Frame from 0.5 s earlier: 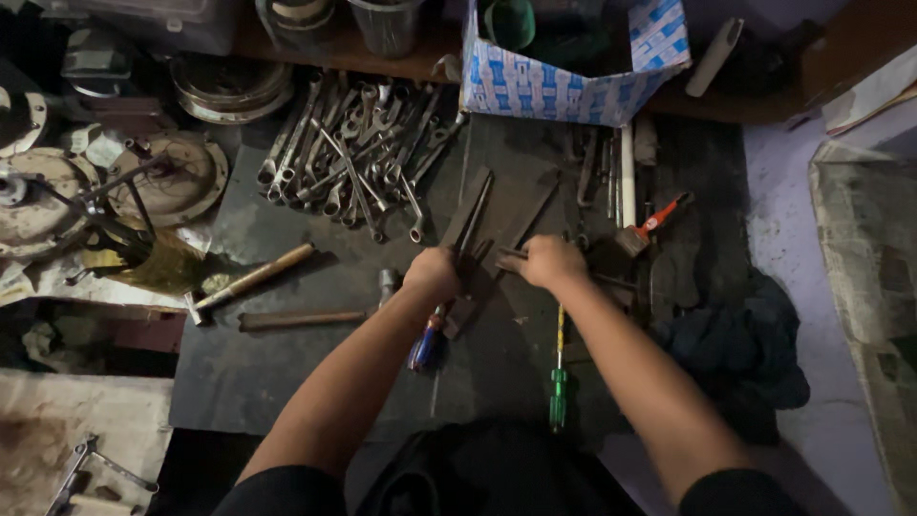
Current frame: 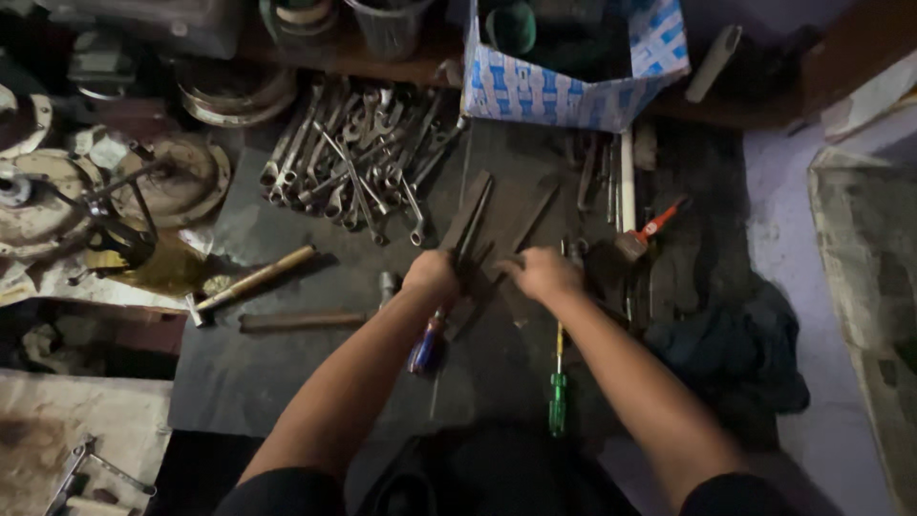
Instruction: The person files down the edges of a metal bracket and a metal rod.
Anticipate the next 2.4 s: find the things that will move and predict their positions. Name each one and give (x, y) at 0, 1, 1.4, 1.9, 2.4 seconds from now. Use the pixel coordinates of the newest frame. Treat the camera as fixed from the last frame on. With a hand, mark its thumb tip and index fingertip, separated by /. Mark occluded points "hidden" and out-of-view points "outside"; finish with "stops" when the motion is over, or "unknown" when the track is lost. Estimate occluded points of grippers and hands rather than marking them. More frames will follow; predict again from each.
bunch of short metal bars: (524, 268) (517, 274) (517, 275) (528, 261) (511, 301)
right hand: (500, 259)/(529, 266) (495, 263)/(526, 267) (496, 269)/(525, 273) (503, 257)/(534, 272) (492, 289)/(519, 295)

